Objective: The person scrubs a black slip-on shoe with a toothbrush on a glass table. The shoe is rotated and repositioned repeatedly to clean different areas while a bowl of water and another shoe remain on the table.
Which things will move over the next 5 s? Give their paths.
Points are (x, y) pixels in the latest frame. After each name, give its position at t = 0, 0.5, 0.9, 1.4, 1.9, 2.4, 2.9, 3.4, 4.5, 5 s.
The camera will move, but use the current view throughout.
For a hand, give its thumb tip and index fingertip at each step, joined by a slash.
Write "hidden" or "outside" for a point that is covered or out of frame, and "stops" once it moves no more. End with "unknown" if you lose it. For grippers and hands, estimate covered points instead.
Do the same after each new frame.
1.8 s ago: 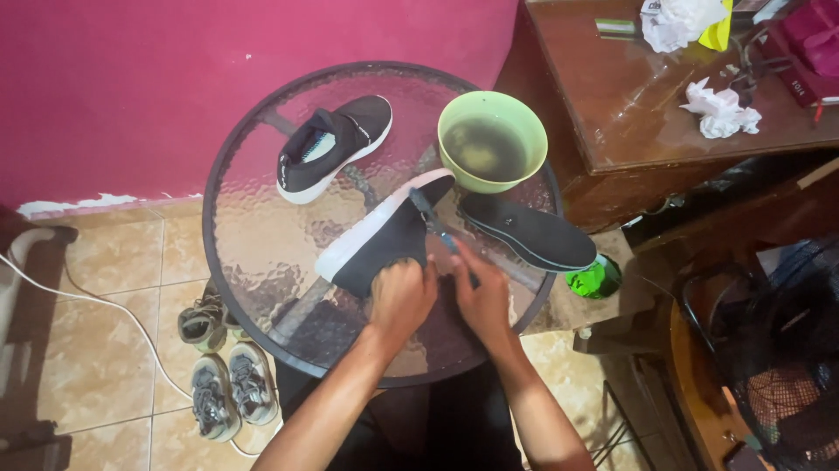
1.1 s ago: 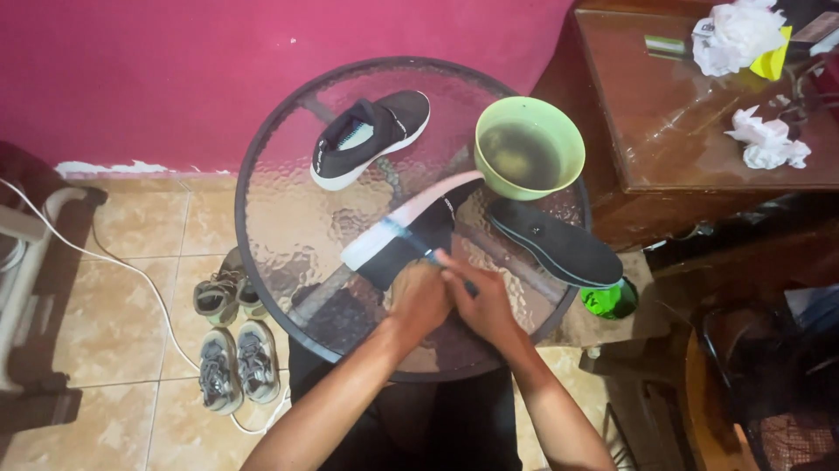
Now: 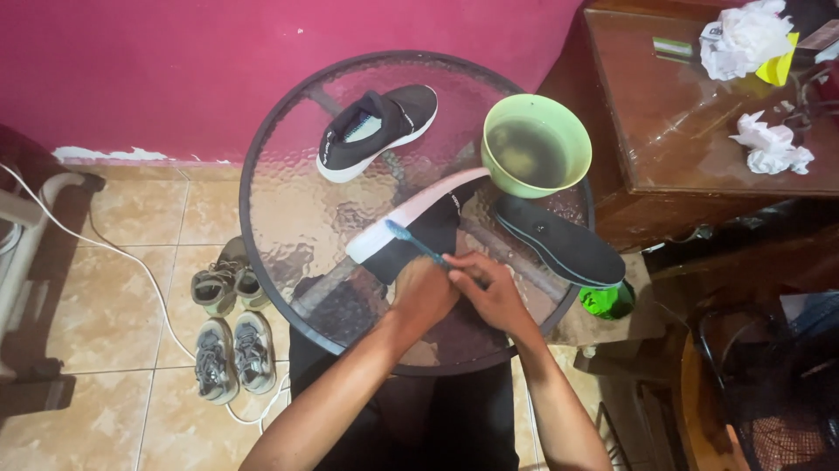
blue toothbrush: (433, 254) (433, 260) (439, 258) (434, 254) (426, 264) (422, 267) (394, 256) (380, 291) (440, 250) (447, 245)
right hand: (449, 272)/(444, 257) (448, 274)/(443, 261) (447, 272)/(445, 265) (447, 271)/(444, 259) (442, 276)/(439, 265) (438, 278)/(432, 266) (415, 276)/(412, 272) (406, 305)/(401, 308) (451, 270)/(450, 264) (462, 261)/(458, 261)

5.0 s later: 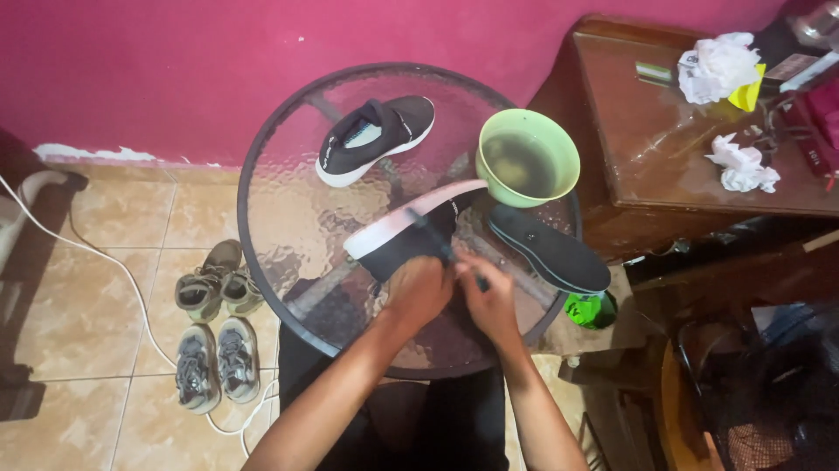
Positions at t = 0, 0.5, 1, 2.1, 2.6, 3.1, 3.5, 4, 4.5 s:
blue toothbrush: (446, 249) (463, 241) (478, 238) (466, 247) (461, 250) (470, 245) (493, 242) (486, 244) (471, 245)
left hand: (453, 272)/(436, 285) (453, 265)/(432, 278) (444, 256)/(431, 269) (436, 248)/(423, 273) (438, 253)/(428, 273) (431, 243)/(423, 239) (446, 237)/(428, 234) (433, 255)/(433, 256) (447, 262)/(430, 275)
right hand: (459, 265)/(456, 264) (472, 259)/(471, 248) (484, 257)/(480, 243) (473, 270)/(472, 254) (470, 272)/(465, 256) (477, 267)/(473, 250) (493, 260)/(495, 241) (489, 262)/(492, 244) (470, 266)/(473, 245)

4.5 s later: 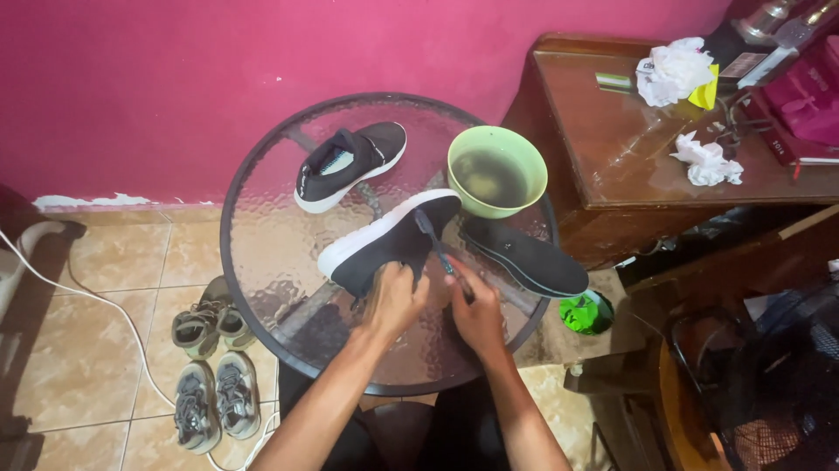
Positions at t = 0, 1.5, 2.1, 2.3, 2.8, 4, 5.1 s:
black slip-on shoe with white sole: (388, 242) (394, 254) (396, 254) (397, 251) (366, 210) (374, 219) (371, 213)
blue toothbrush: (443, 258) (430, 270) (451, 253) (434, 258) (398, 206) (389, 234) (396, 222)
left hand: (422, 276)/(407, 290) (430, 289)/(415, 301) (434, 293)/(418, 305) (433, 299)/(419, 308) (410, 242)/(396, 253) (420, 245)/(403, 260) (408, 248)/(393, 263)
right hand: (444, 278)/(446, 257) (439, 284)/(435, 266) (457, 272)/(456, 248) (442, 277)/(437, 255) (411, 221)/(404, 199) (400, 249)/(393, 236) (404, 235)/(401, 235)

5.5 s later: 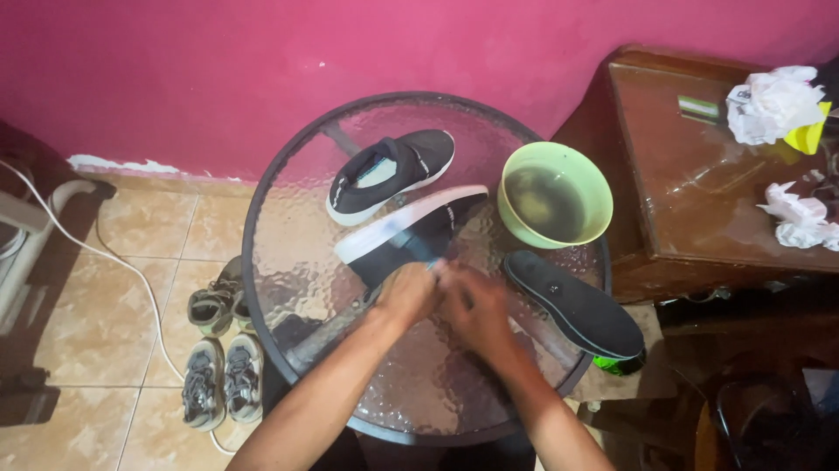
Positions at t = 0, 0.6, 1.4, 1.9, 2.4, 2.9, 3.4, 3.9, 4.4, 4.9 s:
black slip-on shoe with white sole: (408, 235) (409, 237) (408, 238) (410, 240) (409, 240) (408, 233) (431, 224) (436, 219) (411, 212) (442, 270)
blue toothbrush: (433, 263) (448, 250) (415, 280) (411, 285) (443, 267) (466, 248) (449, 268) (439, 283) (467, 273) (466, 299)
left hand: (450, 280)/(433, 290) (453, 269)/(431, 290) (446, 282)/(433, 289) (443, 287)/(435, 295) (453, 278)/(432, 292) (445, 262)/(433, 286) (406, 224)/(412, 242) (315, 199)/(404, 194) (328, 196)/(385, 196) (426, 272)/(405, 283)
right hand: (441, 283)/(438, 274) (457, 271)/(454, 261) (430, 302)/(427, 298) (425, 304)/(425, 306) (451, 286)/(453, 281) (476, 273)/(470, 264) (451, 296)/(454, 281) (451, 305)/(453, 293) (473, 292)/(475, 272) (474, 319)/(473, 299)

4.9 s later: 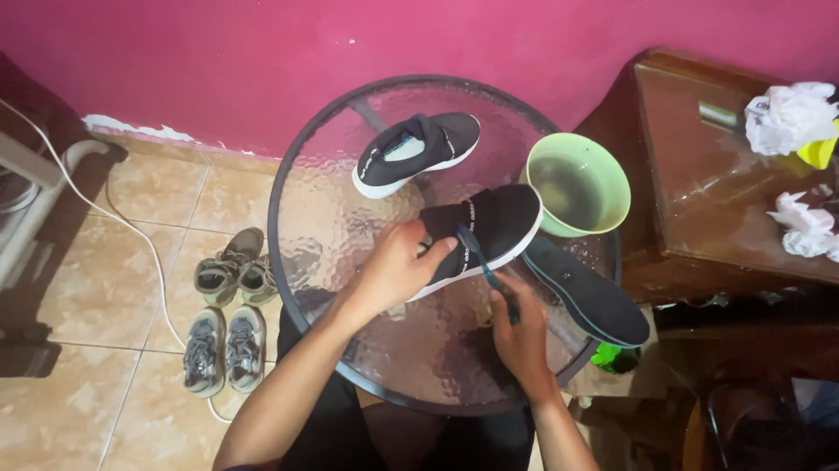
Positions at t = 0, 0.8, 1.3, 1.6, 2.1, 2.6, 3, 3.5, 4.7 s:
black slip-on shoe with white sole: (471, 239) (447, 254) (447, 256) (447, 261) (446, 261) (441, 258) (430, 246) (430, 248) (454, 269)
blue toothbrush: (488, 272) (467, 299) (432, 311) (464, 292) (439, 325) (441, 322) (483, 302) (496, 299) (516, 288)
left hand: (456, 240)/(433, 250) (391, 270)/(389, 259) (385, 263)/(366, 281) (393, 276)/(367, 294) (384, 268)/(366, 288) (373, 259)/(363, 277) (359, 247)/(358, 269) (356, 250)/(364, 266) (439, 327)/(421, 249)
right hand: (494, 291)/(495, 272) (468, 319)/(469, 302) (446, 336)/(444, 312) (475, 317)/(474, 299) (450, 349)/(446, 330) (451, 345)/(449, 325) (485, 319)/(487, 310) (498, 320)/(501, 308) (518, 308)/(516, 293)

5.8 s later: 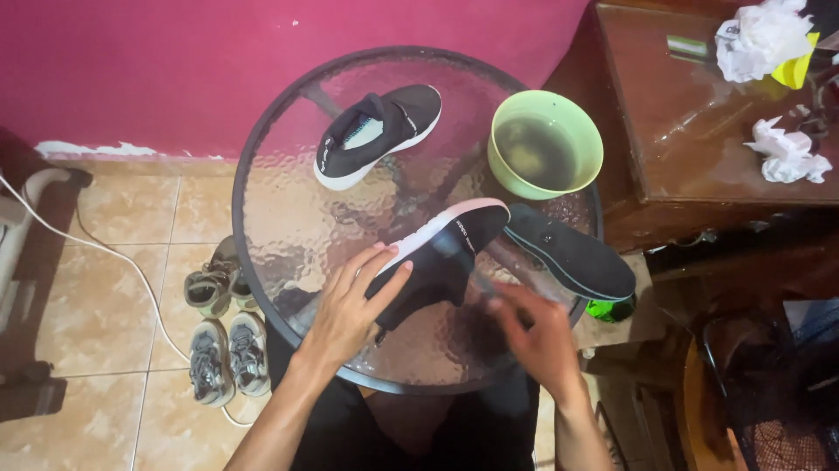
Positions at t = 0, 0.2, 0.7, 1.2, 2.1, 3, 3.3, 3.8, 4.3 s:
black slip-on shoe with white sole: (434, 259) (434, 262) (433, 261) (421, 260) (418, 258) (425, 264) (422, 263) (416, 258) (416, 258)
blue toothbrush: (484, 287) (466, 301) (438, 328) (438, 308) (482, 301) (461, 287) (447, 299) (404, 322) (398, 311)
left hand: (351, 297)/(406, 266) (354, 299)/(396, 258) (377, 281)/(378, 249) (360, 281)/(359, 260) (350, 296)/(379, 251) (401, 298)/(376, 265) (395, 292)/(370, 254) (392, 289)/(360, 263) (404, 302)/(363, 272)
right hand: (493, 303)/(490, 286) (478, 328)/(474, 303) (451, 350)/(445, 322) (452, 339)/(449, 311) (491, 324)/(491, 303) (468, 312)/(466, 295) (447, 327)/(451, 309) (410, 345)/(410, 334) (414, 333)/(414, 313)

